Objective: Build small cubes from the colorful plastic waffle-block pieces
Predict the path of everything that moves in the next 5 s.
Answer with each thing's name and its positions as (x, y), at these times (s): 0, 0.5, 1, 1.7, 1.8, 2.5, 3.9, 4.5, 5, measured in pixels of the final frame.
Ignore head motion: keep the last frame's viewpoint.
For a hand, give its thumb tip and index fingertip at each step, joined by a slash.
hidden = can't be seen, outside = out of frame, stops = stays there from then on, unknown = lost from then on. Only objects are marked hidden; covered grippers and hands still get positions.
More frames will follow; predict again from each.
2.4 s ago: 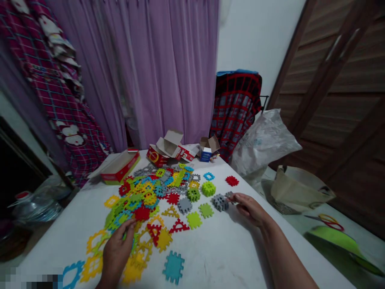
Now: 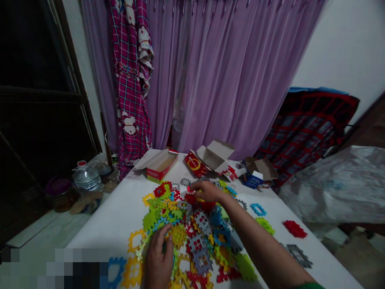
gray square waffle piece: hidden hidden (196, 217) (202, 225) (209, 228) (217, 229) (220, 233) (269, 260) (282, 254)
right hand: (195, 195)/(189, 193) (192, 193)/(188, 192) (207, 229)/(198, 223) (208, 223)/(206, 224) (218, 222)/(214, 226) (219, 237)/(224, 229) (221, 245)/(228, 242) (277, 274)/(280, 271) (295, 262)/(297, 264)

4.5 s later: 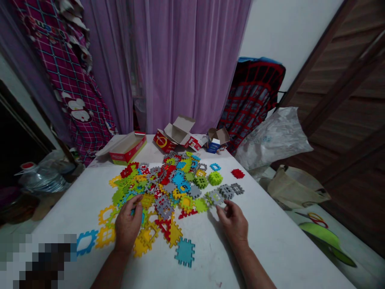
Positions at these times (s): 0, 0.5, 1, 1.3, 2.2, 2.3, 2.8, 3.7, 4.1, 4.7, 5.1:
gray square waffle piece: (215, 197) (226, 191) stops
gray square waffle piece: hidden hidden hidden hidden hidden hidden hidden (175, 186) (173, 180) (192, 191) (184, 189)
right hand: (218, 203)/(223, 202) (231, 193)/(235, 195) (229, 193)/(233, 195) (229, 194)/(233, 195) (228, 195)/(233, 195) (227, 195)/(233, 194) (227, 196)/(233, 194) (176, 182)/(178, 172) (169, 180)/(171, 171) (195, 188)/(191, 184) (182, 194)/(188, 187)

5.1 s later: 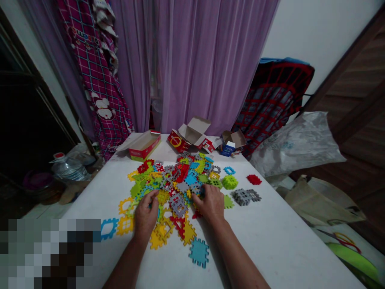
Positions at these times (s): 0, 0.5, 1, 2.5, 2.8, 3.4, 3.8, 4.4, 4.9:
gray square waffle piece: (197, 189) (198, 190) (198, 190) (242, 195) stops
right hand: (195, 194)/(201, 188) (200, 198)/(204, 191) (198, 195)/(203, 194) (247, 198)/(251, 200) (246, 198)/(251, 200) (246, 198)/(251, 200) (250, 201)/(249, 200) (180, 187)/(179, 186) (164, 189)/(169, 181)

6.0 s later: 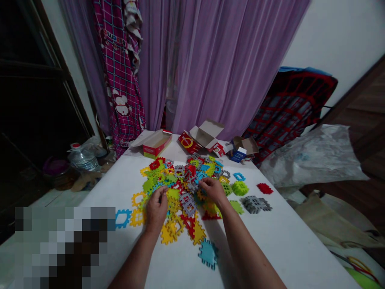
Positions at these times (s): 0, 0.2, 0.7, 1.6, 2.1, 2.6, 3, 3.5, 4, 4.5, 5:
gray square waffle piece: (195, 185) (205, 189) (207, 189) (212, 194) (213, 197) (258, 201) (254, 201) stops
right hand: (198, 181)/(198, 185) (209, 186)/(207, 188) (207, 193)/(210, 186) (210, 197)/(215, 195) (209, 195)/(213, 193) (264, 206)/(267, 208) (260, 205)/(263, 207) (259, 205)/(262, 206) (275, 210)/(268, 213) (253, 216)/(248, 217) (254, 217)/(250, 218)

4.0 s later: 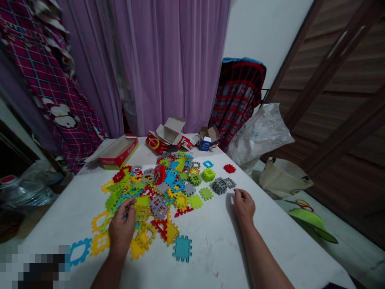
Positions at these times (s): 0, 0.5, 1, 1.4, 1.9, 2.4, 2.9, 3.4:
left hand: (133, 205)/(134, 200) (133, 205)/(134, 199) (133, 205)/(135, 199) (133, 205)/(134, 199) (133, 205)/(134, 199) (153, 207)/(157, 199) (210, 189)/(205, 182) (216, 189)/(214, 183)
right hand: (236, 188)/(233, 191) (221, 198)/(219, 200) (222, 199)/(220, 201) (216, 198)/(213, 190) (211, 195)/(208, 185) (237, 190)/(232, 190) (237, 194)/(235, 191) (235, 192)/(232, 189)

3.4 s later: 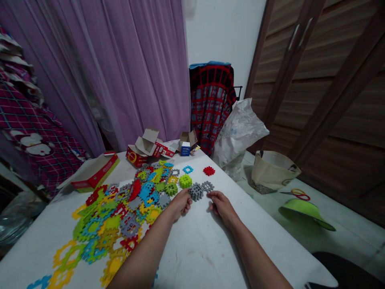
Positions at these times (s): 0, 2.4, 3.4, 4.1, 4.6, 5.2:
left hand: (191, 197)/(191, 191) (197, 206)/(196, 201) (197, 209)/(198, 202) (198, 208)/(198, 202) (163, 207)/(165, 205) (100, 234)/(105, 225)
right hand: (210, 197)/(208, 194) (206, 200)/(204, 193) (208, 203)/(202, 201) (206, 203)/(201, 202) (208, 208)/(204, 208) (206, 210)/(203, 209)

